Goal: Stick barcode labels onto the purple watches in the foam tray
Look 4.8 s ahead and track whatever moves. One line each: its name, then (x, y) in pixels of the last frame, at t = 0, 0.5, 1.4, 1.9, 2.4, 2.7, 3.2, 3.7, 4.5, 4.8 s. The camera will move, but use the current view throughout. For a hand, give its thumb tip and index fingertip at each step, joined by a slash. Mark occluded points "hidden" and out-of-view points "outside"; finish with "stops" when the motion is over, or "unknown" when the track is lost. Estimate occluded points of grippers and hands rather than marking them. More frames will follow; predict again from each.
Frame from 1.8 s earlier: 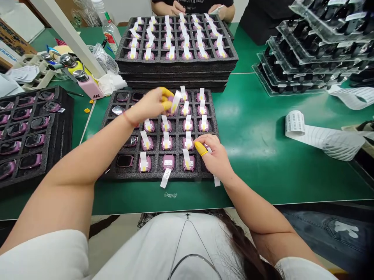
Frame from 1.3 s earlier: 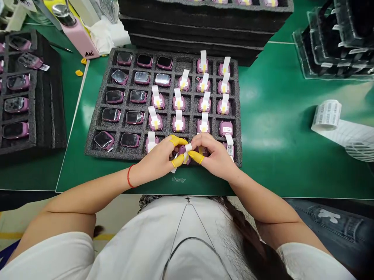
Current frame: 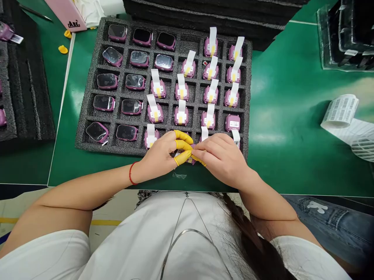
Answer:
purple watch with white tag: (192, 152) (191, 151) (189, 155) (189, 156) (190, 154) (190, 155) (190, 155) (190, 154) (197, 148) (187, 31)
small barcode label: hidden (207, 141) (197, 150) (198, 150) (191, 155) (191, 155) (191, 156) (190, 155) (199, 148) (197, 126)
left hand: (189, 152)/(190, 155) (189, 159)/(187, 162) (193, 160)/(197, 147) (189, 164)/(194, 147) (191, 164)/(191, 144) (191, 164)/(191, 144) (191, 163)/(192, 145) (191, 165)/(192, 144) (200, 145)/(201, 138) (186, 27)/(186, 27)
right hand: (197, 155)/(192, 157) (208, 140)/(215, 143) (200, 148)/(204, 153) (200, 149)/(205, 153) (196, 151)/(198, 156) (196, 151)/(198, 157) (196, 152)/(199, 157) (198, 149)/(199, 153) (222, 124)/(224, 133) (227, 121)/(228, 131)

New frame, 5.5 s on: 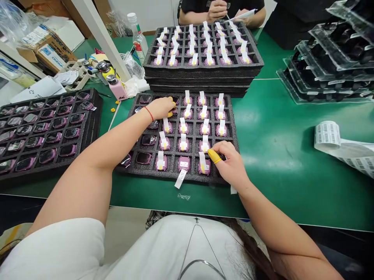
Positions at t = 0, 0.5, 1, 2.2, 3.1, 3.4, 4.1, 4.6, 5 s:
purple watch with white tag: (171, 111) (190, 167) (191, 170) (190, 170) (188, 173) stops
small barcode label: (190, 120) (188, 103) stops
small barcode label: hidden hidden hidden hidden (195, 167) (189, 173) stops
left hand: (170, 115)/(173, 110) (191, 173)/(195, 165) (192, 178)/(193, 167) (189, 175)/(192, 175) (188, 182)/(191, 167) (190, 181)/(191, 164) (190, 181)/(192, 165) (190, 183)/(192, 163) (186, 181)/(191, 163)
right hand: (210, 152)/(211, 157) (193, 169)/(193, 164) (194, 172)/(189, 164) (196, 172)/(189, 175) (198, 166)/(202, 169) (194, 171)/(196, 176) (193, 171)/(196, 176) (193, 169)/(194, 168) (188, 166)/(193, 168)

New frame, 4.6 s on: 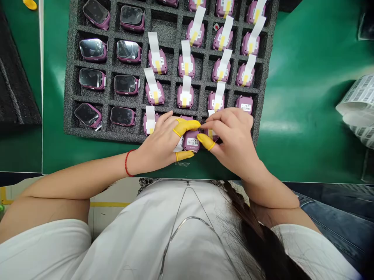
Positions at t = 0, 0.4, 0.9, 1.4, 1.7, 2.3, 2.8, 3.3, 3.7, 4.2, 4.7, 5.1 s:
purple watch with white tag: (191, 141) (191, 140) (172, 23) (163, 29) stops
purple watch with white tag: (168, 2) (168, 2) (168, 2) outside outside (195, 136) (195, 141) (195, 136) (196, 137) (197, 137) (197, 136) (200, 138)
small barcode label: (192, 142) (192, 142) hidden hidden hidden (163, 28) stops
left hand: (192, 151)/(199, 127) (186, 149)/(194, 125) (173, 26)/(176, 20) outside outside (194, 142)/(195, 126) (195, 146)/(199, 136) (190, 142)/(195, 143) (191, 140)/(194, 143) (192, 142)/(195, 143) (193, 143)/(196, 144) (194, 147)/(197, 146)
right hand: (198, 135)/(200, 134) (191, 130)/(197, 132) (229, 111)/(227, 117) (229, 115)/(226, 118) (228, 115)/(225, 118) (203, 136)/(200, 133) (201, 136)/(201, 139) (198, 144)/(195, 143) (202, 143)/(195, 147) (200, 144)/(197, 149) (204, 139)/(196, 143) (217, 139)/(218, 142)

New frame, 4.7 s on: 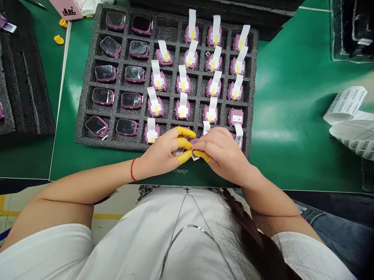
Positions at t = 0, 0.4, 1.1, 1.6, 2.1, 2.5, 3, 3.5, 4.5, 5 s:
small barcode label: hidden (204, 147) (196, 149) (200, 145) (201, 145) (214, 146) (205, 181) (202, 175) (202, 170) (202, 168)
left hand: (190, 151)/(193, 152) (191, 154)/(193, 154) (192, 156)/(195, 133) (192, 149)/(197, 139) (191, 147)/(194, 144) (183, 147)/(189, 139) (188, 178)/(190, 175) (198, 179)/(197, 174) (202, 178)/(199, 176) (204, 174)/(200, 173)
right hand: (199, 147)/(192, 151) (211, 147)/(211, 150) (199, 145)/(204, 151) (201, 140)/(206, 146) (203, 138)/(208, 148) (217, 145)/(222, 151) (208, 184)/(211, 185) (204, 182)/(206, 180) (203, 175)/(207, 179) (203, 176)/(207, 180)

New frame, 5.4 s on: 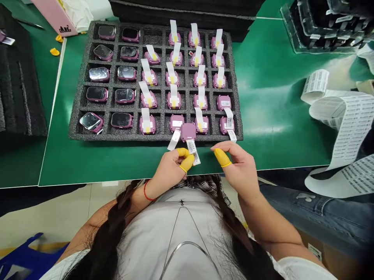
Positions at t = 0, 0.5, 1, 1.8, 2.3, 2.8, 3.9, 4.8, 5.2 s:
small barcode label: (193, 153) (193, 153) hidden hidden hidden (197, 127) (186, 116) (194, 113) (197, 117)
left hand: (196, 159)/(193, 163) (191, 155)/(193, 149) (187, 150)/(188, 148) (183, 145)/(185, 144) (183, 146)/(183, 144) (189, 138)/(189, 114) (181, 126)/(185, 118) (184, 130)/(190, 117) (183, 136)/(176, 108)
right hand: (215, 152)/(213, 154) (197, 142)/(189, 142) (193, 141)/(186, 143) (190, 139)/(188, 142) (194, 137)/(193, 143) (196, 122)/(203, 126) (204, 116)/(205, 121) (197, 119)/(201, 124) (203, 120)/(208, 123)

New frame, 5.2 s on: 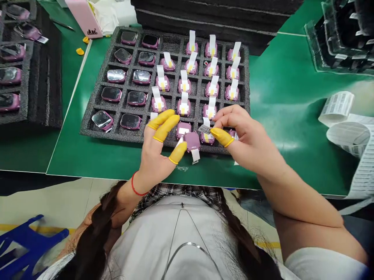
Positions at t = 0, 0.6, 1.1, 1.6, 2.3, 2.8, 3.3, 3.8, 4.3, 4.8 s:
purple watch with white tag: (192, 141) (191, 141) (191, 142) (191, 142) (192, 142) (194, 144) (158, 47) (162, 40) (166, 44) (166, 44)
small barcode label: (205, 128) (194, 143) (193, 144) (193, 145) (194, 144) (194, 147) (160, 46) hidden hidden hidden
left hand: (188, 146)/(185, 118) (194, 151)/(194, 121) (196, 151)/(194, 123) (197, 151)/(194, 124) (196, 152)/(195, 126) (194, 153)/(196, 127) (162, 64)/(156, 37) (161, 41)/(164, 35) (157, 49)/(165, 50) (155, 28)/(161, 23)
right hand: (210, 133)/(215, 136) (197, 140)/(201, 144) (197, 140)/(202, 146) (197, 141)/(202, 145) (188, 145)/(194, 136) (198, 124)/(200, 137) (237, 95)/(225, 108) (231, 99)/(221, 111) (231, 98)/(221, 111) (227, 101)/(219, 113)

